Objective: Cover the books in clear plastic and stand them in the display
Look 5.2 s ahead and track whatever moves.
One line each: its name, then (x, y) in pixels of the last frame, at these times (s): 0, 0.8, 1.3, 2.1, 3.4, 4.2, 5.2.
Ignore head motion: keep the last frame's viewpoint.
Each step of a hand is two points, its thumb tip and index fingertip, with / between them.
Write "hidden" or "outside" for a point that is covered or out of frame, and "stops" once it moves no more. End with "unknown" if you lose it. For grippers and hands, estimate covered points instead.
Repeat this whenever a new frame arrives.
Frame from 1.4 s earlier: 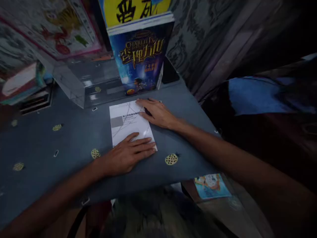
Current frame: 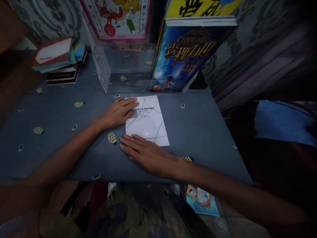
white booklet with gray lines: (146, 120) (146, 120) (130, 129) (127, 126) (127, 125) (130, 127) (132, 128)
left hand: (133, 112)/(139, 105) (133, 111)/(139, 105) (151, 129)/(145, 121) (150, 125)/(149, 130) (150, 122)/(149, 126) (159, 128)/(148, 127) (157, 129)/(149, 127)
right hand: (130, 157)/(118, 147) (161, 165)/(153, 149) (148, 151)/(144, 158) (177, 102)/(169, 104) (164, 111)/(162, 109) (158, 118)/(156, 111) (156, 117)/(155, 109)

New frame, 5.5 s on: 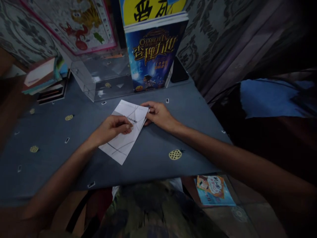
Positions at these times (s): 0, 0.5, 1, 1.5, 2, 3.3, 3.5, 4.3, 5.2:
white booklet with gray lines: (126, 129) (125, 124) (125, 125) (125, 126) (124, 125) (124, 126) (123, 126) (122, 122) (113, 102)
left hand: (134, 127)/(132, 129) (125, 152)/(131, 149) (126, 148)/(129, 151) (125, 145)/(128, 148) (122, 132)/(126, 130) (119, 113)/(119, 105) (117, 111)/(117, 103) (108, 108)/(113, 108) (96, 108)/(105, 105)
right hand: (138, 114)/(138, 108) (135, 104)/(137, 101) (140, 125)/(133, 122) (138, 131)/(132, 129) (131, 156)/(128, 157) (132, 156)/(132, 126) (132, 157)/(132, 126) (135, 147)/(136, 116) (131, 106)/(130, 101)

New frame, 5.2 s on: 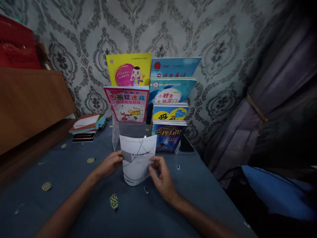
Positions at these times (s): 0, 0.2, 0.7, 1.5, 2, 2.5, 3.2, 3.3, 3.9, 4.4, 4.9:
white booklet with gray lines: (137, 159) (135, 158) (130, 136) (126, 112) (127, 104) (128, 107) (129, 111) stops
left hand: (125, 161)/(131, 160) (123, 159)/(131, 160) (117, 137)/(121, 136) (112, 111)/(114, 111) (114, 105)/(117, 105) (115, 106)/(117, 106) (117, 111)/(116, 113) (116, 110)/(115, 113) (115, 110)/(112, 106) (115, 110)/(114, 109) (115, 112)/(114, 109)
right hand: (150, 166)/(150, 162) (146, 163)/(146, 159) (137, 147)/(139, 141) (137, 124)/(138, 116) (138, 116)/(139, 108) (137, 115)/(138, 108) (139, 118)/(137, 106) (138, 118)/(137, 105) (139, 118)/(142, 103) stops

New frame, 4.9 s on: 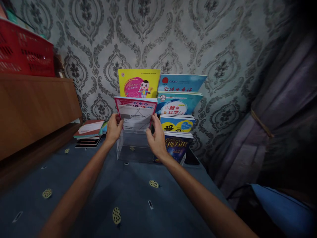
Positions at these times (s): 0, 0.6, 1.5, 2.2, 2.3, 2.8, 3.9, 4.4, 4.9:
reddish-brown picture puzzle book: (90, 128) (90, 128) (92, 127) (95, 132) (94, 132) (93, 142) (90, 182) (109, 214) (142, 217)
left hand: (122, 120)/(120, 117) (100, 134)/(99, 129) (96, 135)/(96, 135) (99, 142)/(98, 137) (99, 145)/(99, 136) (91, 155)/(98, 149) (99, 163)/(99, 156) (119, 184)/(120, 171) (131, 175)/(136, 172)
right hand: (148, 129)/(151, 113) (138, 184)/(130, 173) (138, 185)/(131, 178) (138, 185)/(130, 179) (138, 185)/(130, 179) (138, 185)/(131, 180) (136, 186)/(129, 180) (137, 184)/(130, 181) (138, 195)/(131, 185)

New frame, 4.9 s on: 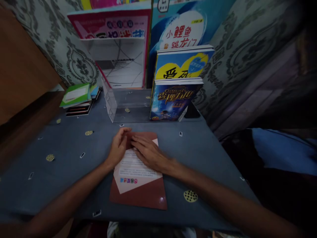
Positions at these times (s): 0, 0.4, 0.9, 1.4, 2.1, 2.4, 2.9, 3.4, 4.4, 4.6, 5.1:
left hand: (126, 135)/(132, 132) (129, 144)/(137, 137) (129, 144)/(136, 138) (130, 144)/(132, 135) (146, 146)/(155, 138) (151, 163)/(164, 156) (156, 215)/(163, 189) (160, 203)/(164, 184) (111, 183)/(126, 176) (112, 197)/(128, 190) (157, 208)/(170, 199)
right hand: (135, 150)/(128, 143) (134, 155)/(131, 139) (149, 149)/(148, 134) (149, 149)/(147, 134) (161, 136)/(153, 130) (159, 137)/(152, 131) (157, 142)/(150, 135) (161, 154)/(152, 150) (160, 157)/(152, 153) stops

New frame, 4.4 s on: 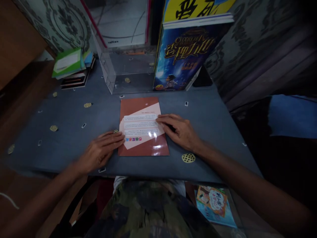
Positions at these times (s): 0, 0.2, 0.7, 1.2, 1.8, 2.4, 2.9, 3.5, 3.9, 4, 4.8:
reddish-brown picture puzzle book: (142, 125) (142, 125) (142, 125) (142, 125) (139, 125) (139, 124) (139, 124) (140, 137) (140, 146) (139, 147) (161, 118)
left hand: (113, 147)/(127, 141) (114, 158)/(129, 152) (157, 166)/(169, 160) (165, 167)/(175, 158) (129, 116)/(133, 108) (128, 116)/(131, 109) (128, 117)/(131, 109) (129, 126)/(135, 116) (128, 133)/(134, 123) (124, 132)/(133, 125) (136, 110)/(134, 109)
right hand: (162, 124)/(154, 121) (162, 125)/(154, 121) (163, 124)/(154, 122) (153, 119)/(147, 111) (135, 111)/(126, 105) (147, 128)/(142, 114) (146, 156)/(141, 133) (152, 177)/(143, 153) (156, 176)/(145, 167) (156, 178)/(145, 170) (194, 59)/(180, 78)

